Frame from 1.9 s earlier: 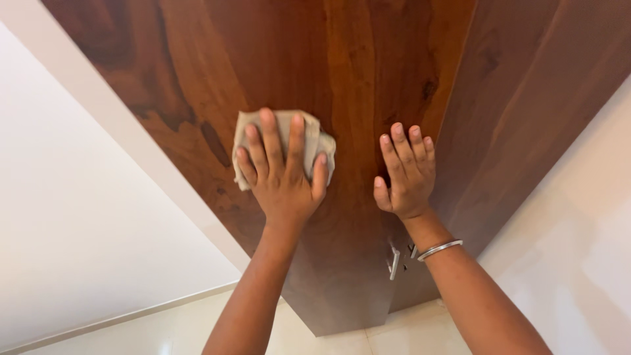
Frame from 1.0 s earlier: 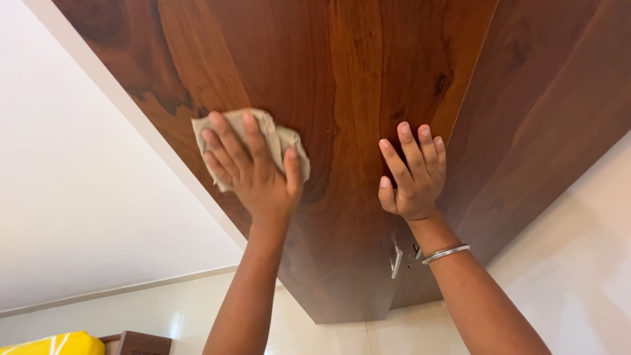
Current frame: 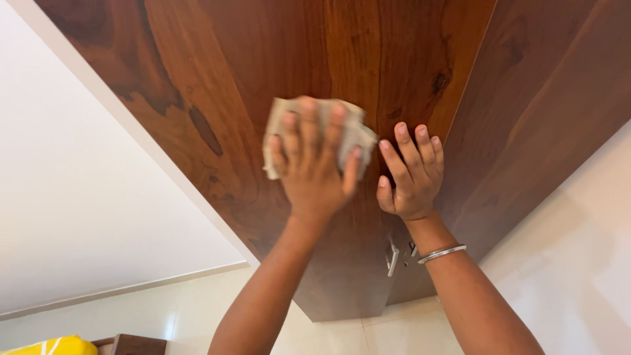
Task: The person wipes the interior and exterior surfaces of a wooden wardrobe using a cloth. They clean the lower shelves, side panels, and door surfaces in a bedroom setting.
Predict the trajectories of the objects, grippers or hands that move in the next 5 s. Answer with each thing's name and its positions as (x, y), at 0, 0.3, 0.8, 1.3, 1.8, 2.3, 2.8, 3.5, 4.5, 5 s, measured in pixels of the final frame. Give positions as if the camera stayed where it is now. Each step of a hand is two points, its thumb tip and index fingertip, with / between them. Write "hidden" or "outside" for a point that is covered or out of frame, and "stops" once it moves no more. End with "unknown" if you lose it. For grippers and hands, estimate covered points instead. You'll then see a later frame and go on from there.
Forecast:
beige cleaning cloth: (317, 138) (353, 153) (360, 164) (367, 170) (423, 153) (424, 116) (398, 196) (437, 100) (409, 195) (404, 127)
left hand: (352, 147)/(331, 108) (370, 181)/(368, 138) (294, 150)/(282, 107) (293, 149)/(284, 108) (290, 151)/(283, 110) (304, 166)/(297, 127) (308, 170)/(302, 135) (303, 169)/(295, 135) (307, 165)/(294, 130) (446, 186)/(432, 119)
right hand: (385, 173)/(385, 140) (383, 168)/(377, 141) (372, 172)/(380, 141) (356, 170)/(343, 157) (385, 170)/(409, 137) (373, 140)/(412, 92) (371, 212)/(388, 183) (389, 124)/(435, 79) (376, 208)/(401, 180) (416, 164)/(417, 110)

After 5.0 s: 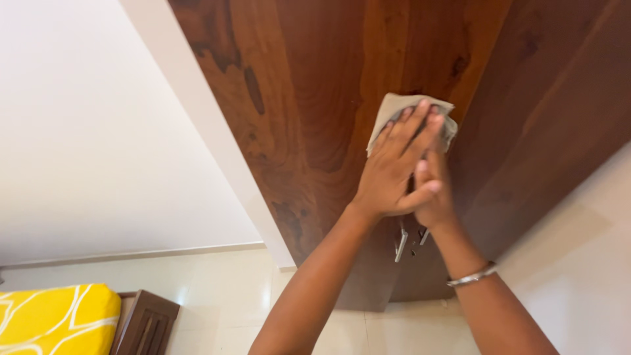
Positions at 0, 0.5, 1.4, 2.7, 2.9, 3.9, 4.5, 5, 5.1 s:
beige cleaning cloth: (412, 124) (374, 83) (376, 86) (331, 131) (405, 142) (292, 176) (455, 180) (537, 180) (548, 183)
left hand: (439, 179)/(436, 120) (408, 98)/(394, 60) (429, 100)/(393, 61) (369, 132)/(329, 113) (433, 161)/(433, 128) (290, 174)/(261, 163) (470, 197)/(477, 174) (530, 167)/(517, 156) (529, 172)/(514, 157)
right hand: (418, 158)/(427, 113) (454, 131)/(474, 95) (453, 127)/(477, 92) (452, 131)/(449, 109) (459, 129)/(458, 94) (468, 159)/(483, 139) (506, 189)/(509, 160) (554, 179)/(521, 173) (576, 173)/(542, 168)

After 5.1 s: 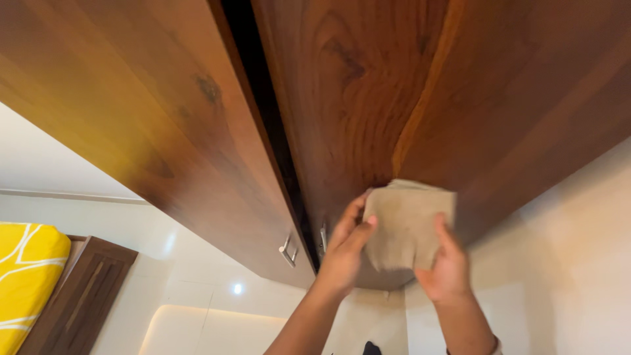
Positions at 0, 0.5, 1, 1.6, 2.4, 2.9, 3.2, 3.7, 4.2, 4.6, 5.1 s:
beige cleaning cloth: (408, 225) (516, 173) (418, 160) (332, 154) (423, 217) (339, 190) (484, 190) (399, 227) (366, 313) outside outside
left hand: (372, 215)/(377, 192) (253, 229)/(233, 201) (242, 198)/(220, 167) (240, 204)/(221, 174) (242, 205)/(219, 176) (248, 208)/(226, 179) (246, 207)/(221, 179) (251, 216)/(222, 192) (324, 335)/(314, 293) outside outside
right hand: (445, 217)/(424, 203) (458, 191)/(516, 170) (364, 170)/(419, 144) (286, 173)/(299, 139) (378, 211)/(426, 207) (301, 207)/(302, 180) (423, 198)/(475, 179) (358, 236)/(376, 214) (427, 314)/(385, 280) outside outside

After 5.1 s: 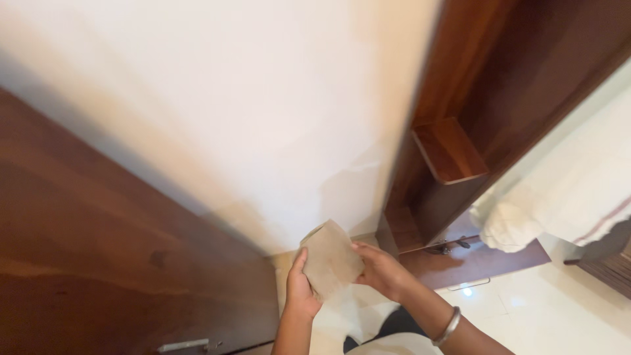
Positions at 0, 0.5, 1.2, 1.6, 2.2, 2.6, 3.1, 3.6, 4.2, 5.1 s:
beige cleaning cloth: (329, 258) (353, 134) (350, 113) (366, 121) (376, 139) (363, 148) (361, 140) (349, 140) (364, 129) (357, 124)
left hand: (303, 249)/(319, 242) (369, 157)/(359, 134) (378, 124)/(363, 102) (379, 133)/(371, 100) (368, 75)/(381, 56) (345, 101)/(359, 99) (342, 101)/(351, 87) (358, 118)/(368, 105) (382, 148)/(386, 125) (373, 143)/(372, 123)
right hand: (356, 243)/(342, 247) (398, 215)/(390, 210) (378, 160)/(373, 156) (377, 132)/(374, 124) (349, 142)/(366, 128) (339, 156)/(354, 130) (340, 149)/(354, 113) (363, 132)/(371, 109) (378, 147)/(388, 131) (373, 146)/(379, 138)

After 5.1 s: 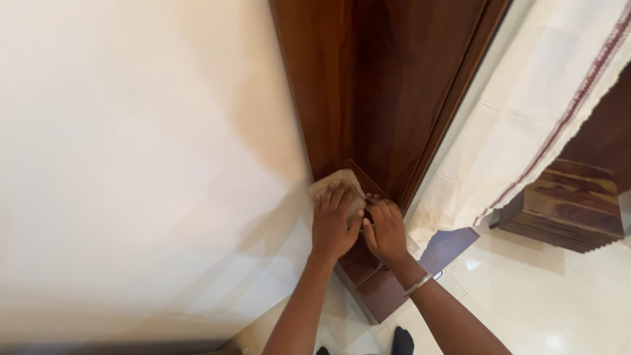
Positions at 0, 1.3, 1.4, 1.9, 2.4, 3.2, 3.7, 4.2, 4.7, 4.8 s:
beige cleaning cloth: (337, 194) (379, 33) (367, 56) (410, 144) outside (328, 141) (323, 57) (330, 139) (342, 170) (341, 175)
left hand: (360, 212)/(352, 189) (433, 81)/(380, 32) (413, 88)/(365, 49) (457, 196)/(415, 136) (418, 22)/outside (323, 141)/(308, 123) (354, 103)/(353, 51) (337, 160)/(346, 141) (347, 183)/(357, 169) (345, 186)/(352, 173)

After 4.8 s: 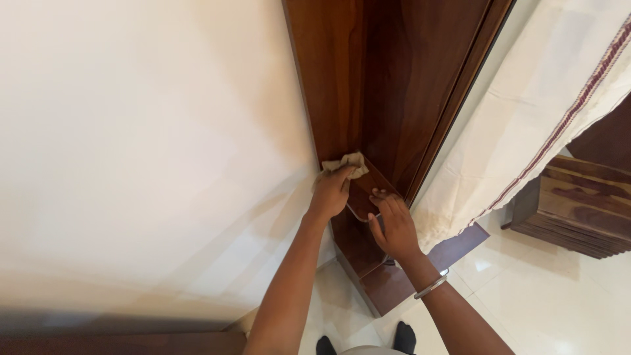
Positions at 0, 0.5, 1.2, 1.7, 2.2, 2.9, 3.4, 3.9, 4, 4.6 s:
beige cleaning cloth: (342, 169) (341, 188) (352, 184) (348, 175) (352, 196) (366, 181) (361, 177) (359, 176) (359, 176) (353, 178)
left hand: (346, 179)/(353, 166) (325, 179)/(333, 170) (373, 189)/(367, 169) (373, 197)/(368, 174) (339, 196)/(349, 185) (360, 162)/(355, 148) (367, 173)/(366, 172) (368, 182)/(365, 180) (366, 179)/(365, 179) (336, 153)/(336, 153)
right hand: (371, 214)/(373, 197) (373, 212)/(374, 193) (368, 218)/(372, 199) (371, 220)/(373, 199) (383, 207)/(388, 189) (393, 193)/(400, 172) (377, 217)/(380, 184) (374, 221)/(380, 185) stops

